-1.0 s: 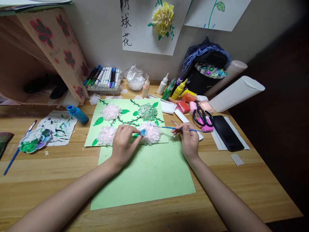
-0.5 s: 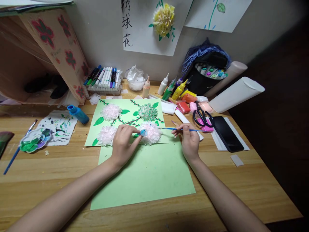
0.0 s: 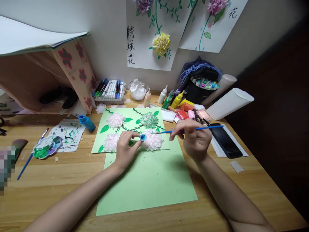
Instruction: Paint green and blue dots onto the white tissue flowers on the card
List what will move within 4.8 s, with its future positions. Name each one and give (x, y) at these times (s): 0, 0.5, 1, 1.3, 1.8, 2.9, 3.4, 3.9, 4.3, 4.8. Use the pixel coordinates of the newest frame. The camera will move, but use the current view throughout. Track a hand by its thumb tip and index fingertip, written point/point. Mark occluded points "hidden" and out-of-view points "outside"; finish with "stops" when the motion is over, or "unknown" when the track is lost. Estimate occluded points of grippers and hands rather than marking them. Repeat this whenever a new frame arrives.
thin blue paintbrush: (187, 130) (168, 141) (170, 138) (192, 120) (169, 122) (168, 121) (169, 122) (167, 122) (168, 122) (182, 138)
right hand: (188, 125)/(173, 136) (161, 140)/(158, 149) (166, 137)/(161, 147) (192, 110)/(179, 127) (167, 113)/(163, 126) (167, 113)/(163, 126) (166, 114)/(163, 127) (165, 114)/(162, 127) (166, 113)/(164, 126) (177, 134)/(168, 147)

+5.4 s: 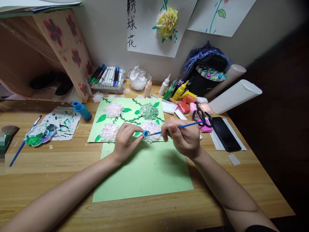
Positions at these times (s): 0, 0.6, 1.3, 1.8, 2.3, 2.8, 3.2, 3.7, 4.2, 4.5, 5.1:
thin blue paintbrush: (174, 128) (203, 112) (169, 113) (170, 112) (171, 112) (185, 111) (176, 135) (172, 129) (177, 110) (171, 113) (169, 113)
right hand: (169, 125)/(164, 140) (204, 101)/(185, 121) (166, 105)/(166, 122) (168, 104)/(166, 121) (168, 105)/(167, 121) (186, 103)/(174, 121) (170, 133)/(162, 143) (168, 126)/(163, 139) (179, 99)/(172, 115) (170, 105)/(165, 119) (166, 107)/(163, 120)

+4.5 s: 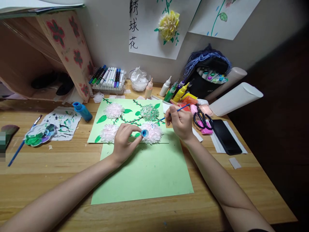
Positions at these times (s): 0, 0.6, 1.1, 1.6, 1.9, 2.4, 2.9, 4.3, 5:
thin blue paintbrush: (171, 115) (170, 115) (171, 114) (170, 115) (170, 115) (186, 119) (177, 133) (171, 116) (171, 116)
right hand: (171, 107)/(166, 121) (167, 109)/(164, 122) (169, 109)/(166, 122) (167, 109)/(165, 122) (169, 108)/(167, 123) (191, 109)/(175, 126) (171, 130)/(165, 142) (169, 109)/(166, 122) (170, 110)/(166, 123)

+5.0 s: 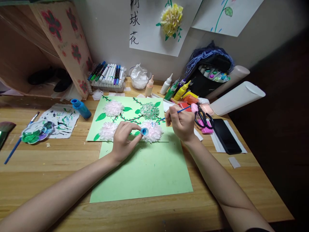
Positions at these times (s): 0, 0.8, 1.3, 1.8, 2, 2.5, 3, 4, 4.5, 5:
thin blue paintbrush: (172, 115) (172, 115) (174, 114) (187, 125) (178, 130) (180, 125) (213, 111) (173, 113) (171, 114) (170, 114)
right hand: (171, 108)/(166, 122) (169, 108)/(165, 122) (174, 107)/(168, 120) (191, 117)/(174, 134) (174, 124)/(164, 139) (176, 119)/(166, 135) (219, 97)/(192, 117) (170, 102)/(168, 118) (169, 103)/(167, 118) (168, 104)/(166, 119)

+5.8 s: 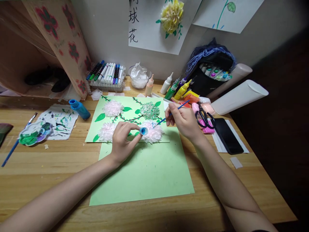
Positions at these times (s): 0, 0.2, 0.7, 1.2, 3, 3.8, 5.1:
thin blue paintbrush: (171, 115) (170, 114) (171, 114) (172, 113) hidden (186, 125) hidden

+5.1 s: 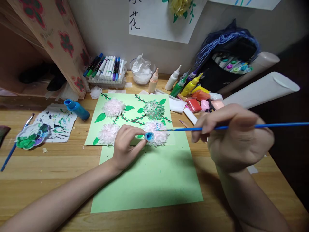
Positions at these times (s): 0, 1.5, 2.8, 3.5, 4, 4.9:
thin blue paintbrush: hidden (182, 119) hidden (181, 115) (181, 116) (201, 134)

